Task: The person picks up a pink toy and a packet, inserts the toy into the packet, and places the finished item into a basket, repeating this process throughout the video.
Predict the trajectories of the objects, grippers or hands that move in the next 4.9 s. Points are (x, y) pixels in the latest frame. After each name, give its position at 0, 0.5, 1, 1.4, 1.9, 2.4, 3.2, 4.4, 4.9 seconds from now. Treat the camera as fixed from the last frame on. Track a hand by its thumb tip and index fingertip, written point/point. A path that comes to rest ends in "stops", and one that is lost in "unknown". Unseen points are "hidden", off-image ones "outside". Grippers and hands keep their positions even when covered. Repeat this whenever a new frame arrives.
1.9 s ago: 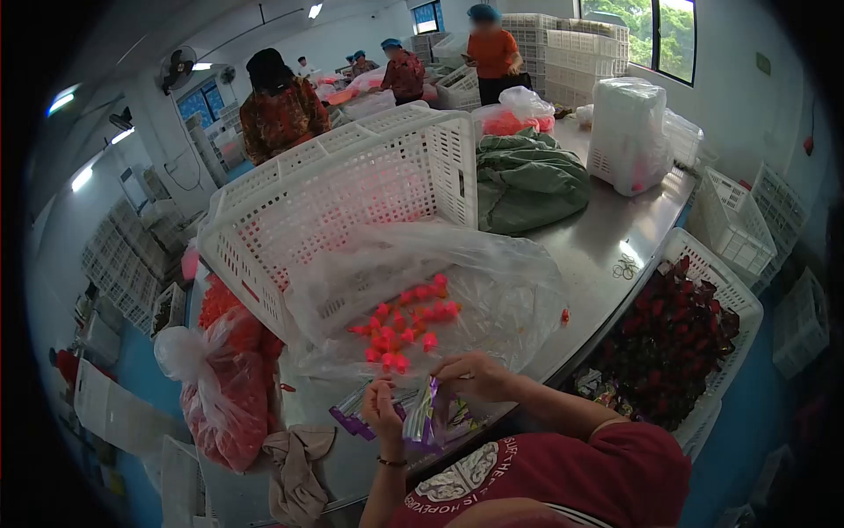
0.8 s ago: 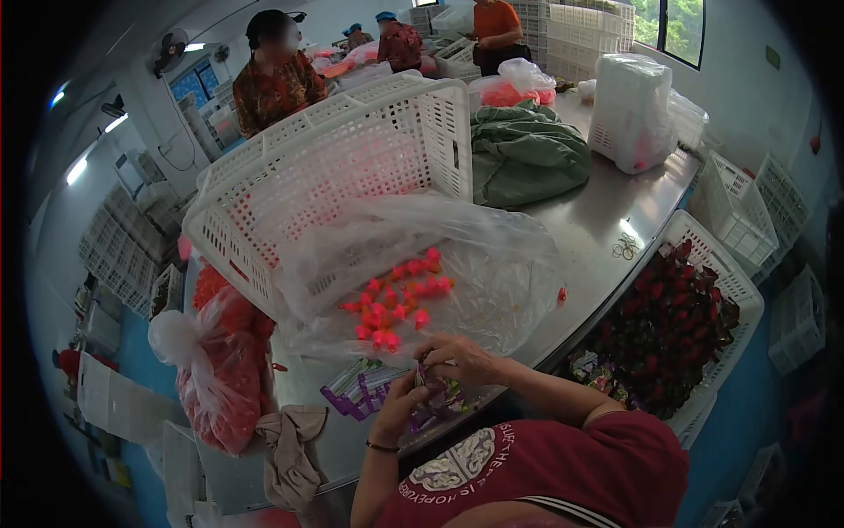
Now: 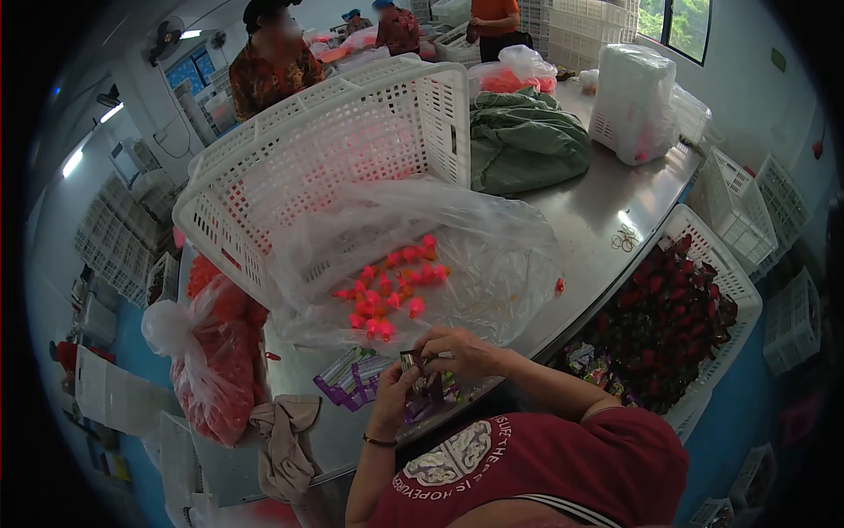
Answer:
purple foil packet: (419, 374) (422, 370) (420, 368) (418, 366) (426, 354) (434, 362) (425, 337) (433, 346) (436, 345)
left hand: (416, 367)/(423, 358) (414, 359)/(422, 361) (412, 359)/(420, 361) (408, 354)/(415, 357) (430, 370)/(427, 358) (435, 374)/(435, 364) (425, 353)/(422, 337) (421, 338)/(429, 339) (414, 336)/(417, 335)
right hand: (430, 369)/(425, 360) (431, 363)/(429, 355) (427, 356)/(422, 347) (424, 350)/(422, 343) (427, 347)/(428, 338) (433, 358)/(437, 349) (444, 331)/(435, 315) (444, 332)/(443, 325) (433, 324)/(429, 316)

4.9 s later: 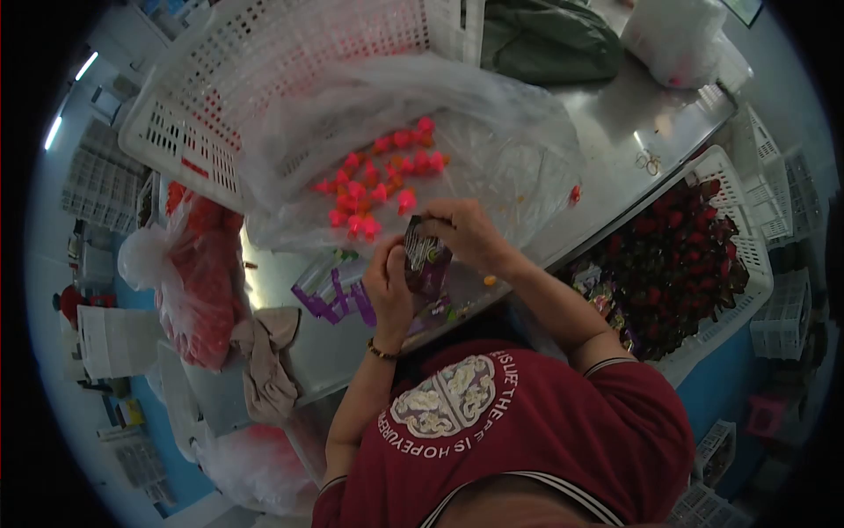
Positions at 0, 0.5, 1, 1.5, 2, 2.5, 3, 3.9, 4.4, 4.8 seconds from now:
purple foil packet: (426, 256) (440, 241) (571, 217) (616, 308) (634, 357) hidden hidden hidden hidden hidden
pink and orange toy: hidden hidden hidden hidden hidden hidden hidden (408, 207) (430, 229) (447, 238)
purple foil packet: hidden hidden hidden hidden hidden hidden hidden hidden (426, 295) (409, 286)
left hand: (399, 245)/(404, 243) (406, 259)/(412, 264) (397, 281)/(399, 278) (404, 302)/(406, 295) (404, 301)/(398, 286) (410, 302)/(403, 290) (408, 294)/(406, 287) (418, 291)/(414, 289) (412, 286)/(411, 283) (396, 282)/(392, 279)
right hand: (423, 229)/(419, 219) (447, 208)/(443, 199) (586, 193)/(585, 191) (666, 326)/(666, 323) (626, 381)/(628, 376) (470, 248)/(470, 238) (375, 178)/(377, 170) (413, 229)/(403, 214) (436, 234)/(431, 221) (451, 241)/(442, 225)

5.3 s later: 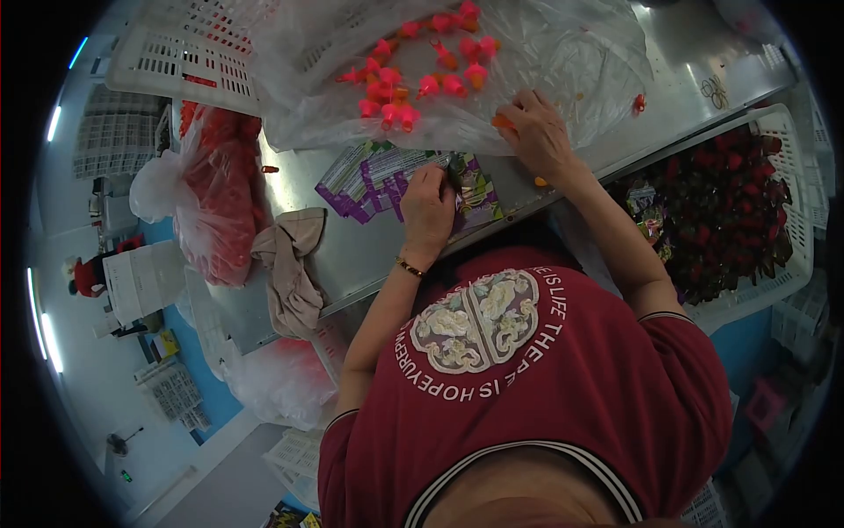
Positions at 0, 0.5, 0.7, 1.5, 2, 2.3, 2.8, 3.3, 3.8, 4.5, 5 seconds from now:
pink and orange toy: (504, 121) (482, 159) (482, 164) (494, 144) (476, 161) (462, 160) (468, 165) hidden hidden hidden hidden
purple foil packet: (456, 182) (461, 185) (465, 186) (462, 186) (461, 190) (463, 191) (464, 192) (468, 191) (460, 194) (451, 194) (468, 125)
left hand: (445, 181)/(444, 174) (449, 181)/(446, 174) (455, 178)/(452, 172) (452, 179)/(448, 177) (449, 179)/(445, 175) (449, 180)/(445, 175) (447, 179)/(444, 174) (446, 179)/(444, 176) (436, 168)/(433, 167) (433, 167)/(429, 167) (369, 160)/(376, 156)
right hand: (505, 126)/(503, 116) (488, 167)/(484, 152) (494, 166)/(489, 148) (495, 152)/(495, 142) (491, 159)/(485, 145) (478, 164)/(474, 151) (486, 165)/(478, 155) (475, 160)/(475, 152) (461, 165)/(461, 158) (456, 170)/(456, 160) (483, 119)/(485, 113)

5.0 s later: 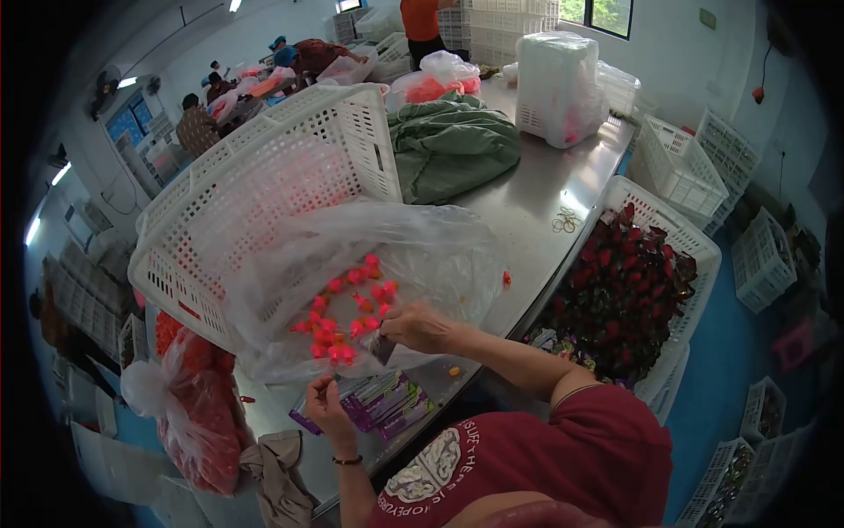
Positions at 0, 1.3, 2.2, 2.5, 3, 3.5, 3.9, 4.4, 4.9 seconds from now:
purple foil packet: (384, 347) (382, 381) (369, 341) (376, 339) (380, 345) (375, 338) (369, 342) (381, 345) (395, 326)
left hand: (327, 382)/(331, 379) (392, 385)/(390, 382) (370, 351)/(355, 337) (380, 345)/(365, 333) (361, 345)/(367, 337) (364, 344)/(364, 346) (357, 347)/(357, 348) (367, 346)/(365, 349) (379, 351)/(378, 350)
right hand: (392, 341)/(392, 336) (356, 354)/(339, 340) (387, 322)/(378, 303) (380, 337)/(371, 321) (382, 328)/(374, 322) (388, 321)/(391, 321) (380, 322)/(380, 314) (377, 326)/(372, 320) (396, 298)/(390, 296)

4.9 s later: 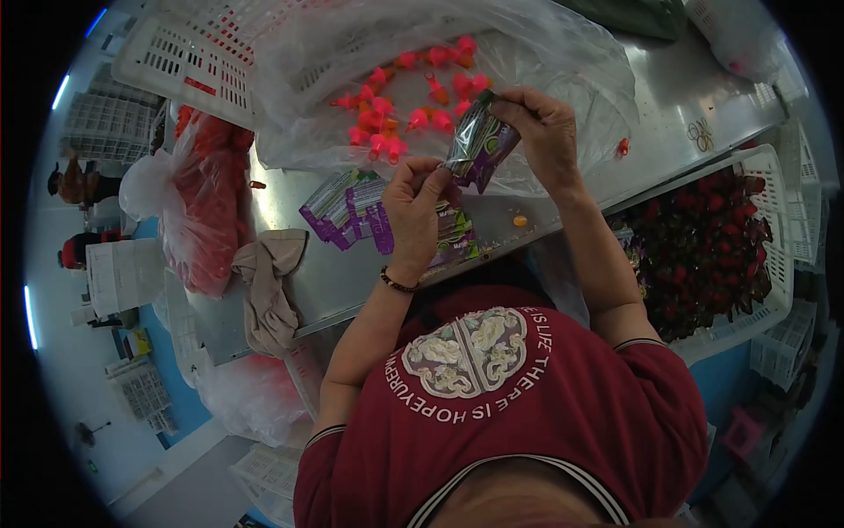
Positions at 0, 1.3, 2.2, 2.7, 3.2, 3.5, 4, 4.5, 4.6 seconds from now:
pink and orange toy: hidden hidden (422, 154) (443, 163) (434, 91) (424, 164) (441, 182) (443, 176) (439, 175)
purple foil packet: hidden hidden (443, 219) (443, 219) (399, 209) (423, 198) (422, 208) (433, 204) (435, 205)
left hand: (442, 168)/(441, 166) (430, 230)/(426, 213) (441, 218)/(437, 206) (432, 202)/(432, 198) (398, 203)/(396, 198) (415, 191)/(412, 185) (417, 195)/(412, 191) (425, 197)/(422, 195) (426, 197)/(422, 196)
right hand: (497, 104)/(489, 99) (638, 90)/(630, 56) (416, 147)/(416, 140) (459, 162)/(458, 153) (450, 110)/(442, 102) (440, 171)/(434, 174) (458, 190)/(455, 187) (458, 187)/(460, 178) (455, 187)/(457, 179)

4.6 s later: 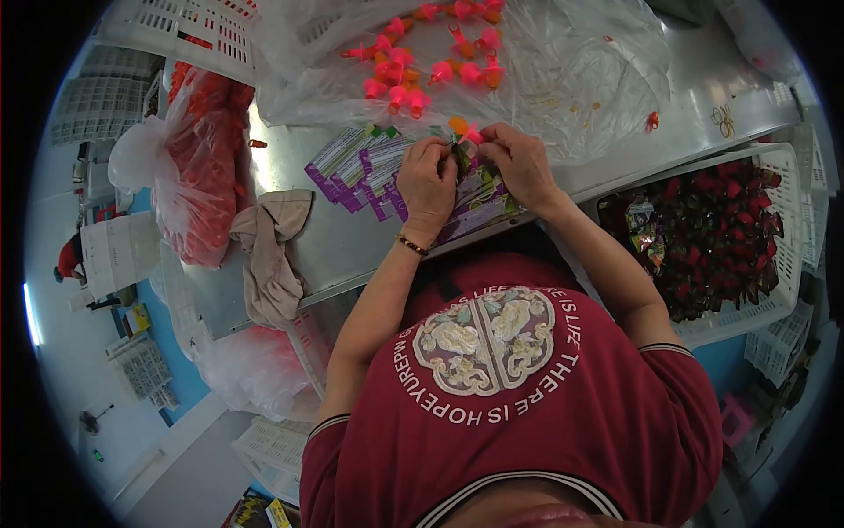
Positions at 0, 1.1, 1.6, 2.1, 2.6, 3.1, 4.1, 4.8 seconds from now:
pink and orange toy: (466, 132) (474, 153) (474, 152) hidden hidden hidden hidden hidden
purple foil packet: (463, 164) (468, 176) (468, 173) (467, 183) (475, 173) (479, 157) (494, 119) (700, 144)
left hand: (449, 155)/(446, 153) (454, 162)/(451, 158) (462, 170)/(460, 163) (451, 159)/(448, 155) (407, 139)/(407, 122) (473, 157)/(473, 138) (456, 131)/(459, 132) (459, 171)/(461, 178)
right hand: (483, 146)/(485, 137) (499, 156)/(499, 154) (484, 158)/(487, 156) (462, 160)/(466, 152) (498, 138)/(502, 130) (499, 133)/(489, 124) (503, 85)/(496, 77) (711, 166)/(710, 162)

